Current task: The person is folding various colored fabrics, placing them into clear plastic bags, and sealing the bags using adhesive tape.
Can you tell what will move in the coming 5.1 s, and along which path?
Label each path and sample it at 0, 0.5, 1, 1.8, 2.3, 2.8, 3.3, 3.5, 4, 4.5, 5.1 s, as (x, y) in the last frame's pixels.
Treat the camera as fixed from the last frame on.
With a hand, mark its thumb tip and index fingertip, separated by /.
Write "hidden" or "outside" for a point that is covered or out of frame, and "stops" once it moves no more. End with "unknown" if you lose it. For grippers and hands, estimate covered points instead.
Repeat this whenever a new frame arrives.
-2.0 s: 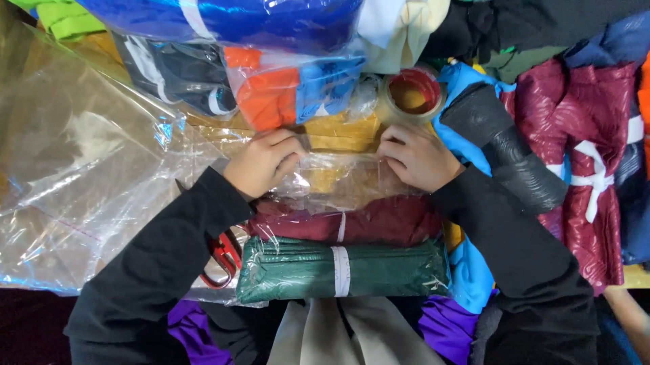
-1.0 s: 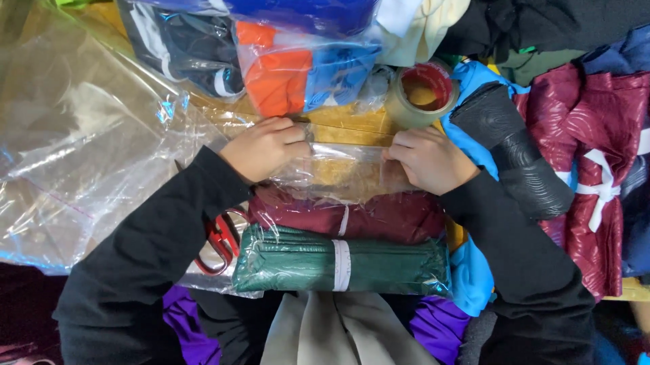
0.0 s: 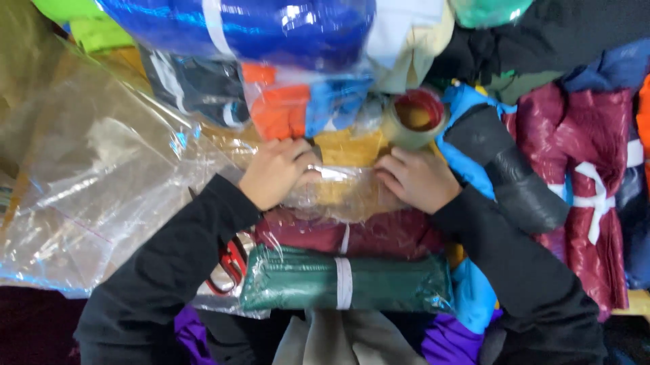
clear plastic bag of maroon and green fabric: (347, 251) (346, 251) (346, 252) (347, 253) (347, 254) (345, 253) (346, 252) (350, 233) stops
left hand: (324, 176)/(309, 165) (322, 174)/(317, 168) (321, 175)/(318, 169) (314, 181)/(302, 183) (312, 182)/(308, 182) (310, 187)/(302, 177) (311, 189)/(304, 183) (310, 170)/(298, 171) (310, 186)/(299, 183) (308, 183)/(300, 172) (306, 188)/(300, 176)
right hand: (378, 176)/(381, 168) (389, 178)/(388, 165) (385, 175)/(385, 170) (386, 184)/(389, 190) (400, 190)/(394, 190) (377, 183)/(378, 176) (384, 188)/(384, 182) (387, 174)/(388, 174) (397, 180)/(391, 184) (388, 175)/(389, 170) (382, 183)/(389, 176)

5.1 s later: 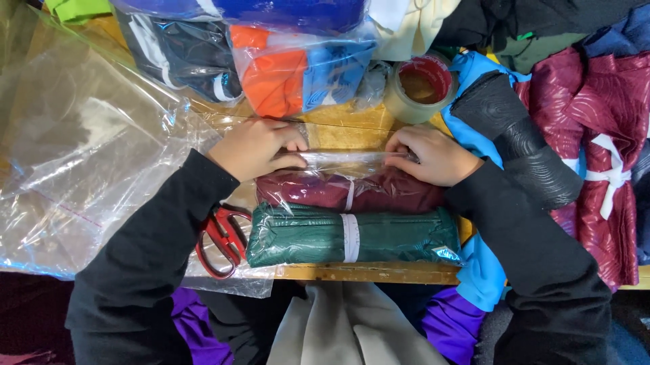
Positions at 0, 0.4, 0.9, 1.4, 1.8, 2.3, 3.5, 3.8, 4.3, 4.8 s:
clear plastic bag of maroon and green fabric: (352, 210) (353, 210) (352, 212) (354, 212) (353, 216) (354, 221) (387, 164) (374, 152) (370, 162) (375, 151)
left hand: (305, 165)/(298, 153) (306, 161)/(291, 154) (308, 169)/(301, 161) (305, 169)/(300, 166) (311, 168)/(303, 170) (309, 173)/(304, 166) (323, 179)/(302, 158) (314, 155)/(299, 133) (320, 139)/(290, 126) (315, 126)/(299, 120)
right hand: (385, 160)/(392, 153) (390, 163)/(392, 157) (394, 162)/(390, 164) (401, 170)/(397, 171) (398, 169)/(399, 167) (405, 185)/(412, 178) (466, 165)/(477, 153) (449, 147)/(459, 143) (447, 144)/(451, 133) (309, 221)/(290, 208)

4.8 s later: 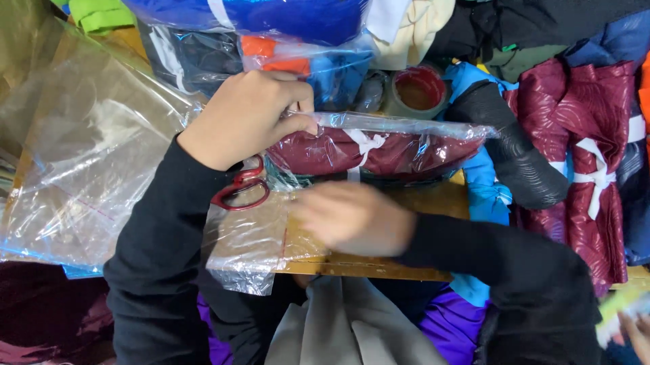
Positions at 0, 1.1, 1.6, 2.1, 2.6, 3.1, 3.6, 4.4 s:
red-handled scissors: (240, 188) (273, 249) (397, 209) (472, 168) (481, 235) (459, 224) (477, 222) (491, 235)
right hand: (309, 217)/(292, 205) (276, 260)/(281, 236) (417, 159)/(403, 172) (496, 168)/(460, 160) (513, 208)/(471, 221) (490, 206)/(450, 220) (520, 207)/(476, 222) (536, 206)/(487, 219)

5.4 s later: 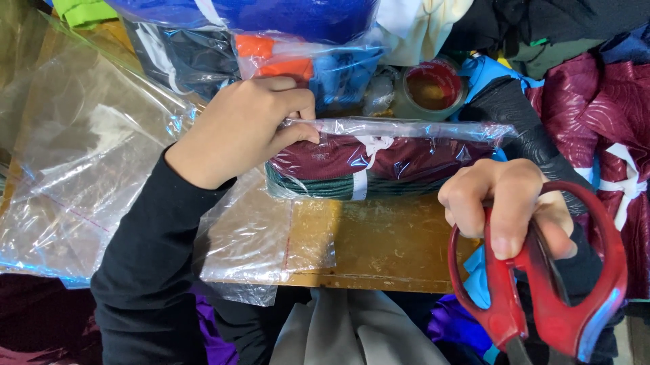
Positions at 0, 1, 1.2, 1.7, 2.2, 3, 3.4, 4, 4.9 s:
clear plastic bag of maroon and green fabric: (376, 159) (374, 160) (372, 160) (373, 159) (371, 162) (372, 160) (376, 162) (366, 196) (362, 200)
red-handled scissors: (522, 294) (518, 294) (478, 232) (327, 224) (343, 254) stops
left hand: (319, 136)/(302, 129) (318, 137)/(301, 130) (317, 136)/(300, 129) (315, 135)/(298, 130) (316, 135)/(297, 129) (314, 137)/(291, 123) (316, 139)/(298, 127) (312, 159)/(291, 157) (313, 159)/(298, 151)
right hand: (564, 243)/(504, 254) (557, 239)/(500, 250) (496, 206)/(469, 207) (367, 223)/(336, 229) (431, 142)/(443, 106) (457, 142)/(453, 131) (469, 140)/(466, 128) (453, 171)/(451, 158) (437, 160)/(433, 148)

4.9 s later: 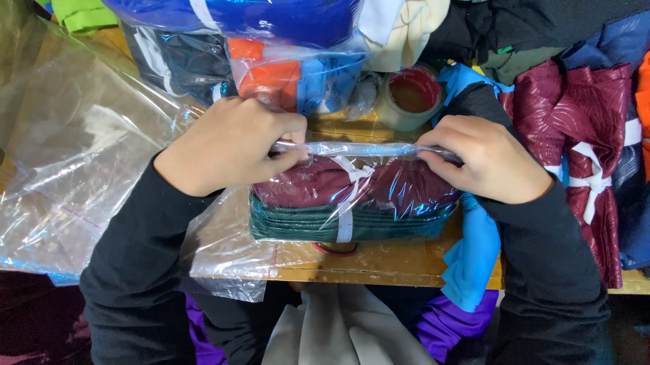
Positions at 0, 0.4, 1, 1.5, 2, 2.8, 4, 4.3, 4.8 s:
left hand: (305, 155)/(291, 148) (317, 147)/(306, 138) (326, 170)/(317, 150) (325, 169)/(316, 155) (360, 186)/(349, 152) (360, 191)/(342, 162) (358, 187)/(350, 156) stops
right hand: (421, 157)/(417, 146) (420, 159)/(417, 130) (415, 156)/(419, 159) (411, 176)/(418, 173) (401, 207)/(412, 172) (403, 81)/(406, 73) (410, 88)/(411, 86) (405, 91)/(411, 95) (405, 96)/(408, 97)

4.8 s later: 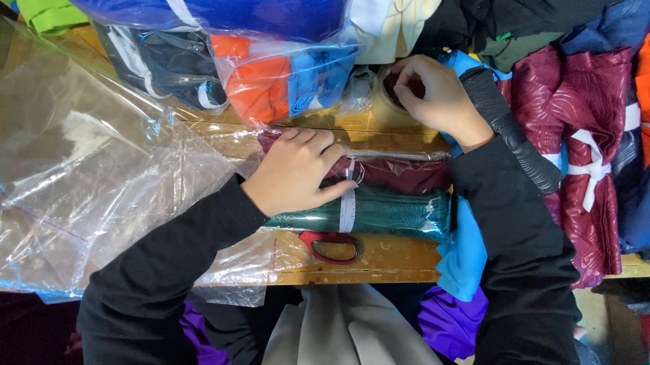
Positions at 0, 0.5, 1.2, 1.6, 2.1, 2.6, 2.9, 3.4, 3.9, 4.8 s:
left hand: (354, 183)/(346, 151) (354, 184)/(346, 152) (353, 181)/(343, 154) (344, 152)/(339, 139) (354, 152)/(342, 150) (348, 156)/(343, 149) (346, 158)/(342, 153) (347, 155)/(339, 154) (345, 154)/(335, 156) (338, 148)/(326, 155)
right hand: (398, 86)/(401, 87) (410, 76)/(412, 81) (372, 128)/(369, 109) (378, 151)/(380, 120) (430, 100)/(430, 99) (376, 126)/(369, 123) (359, 139)/(360, 138) (365, 148)/(365, 153) (365, 154)/(365, 157) (372, 190)/(359, 173)

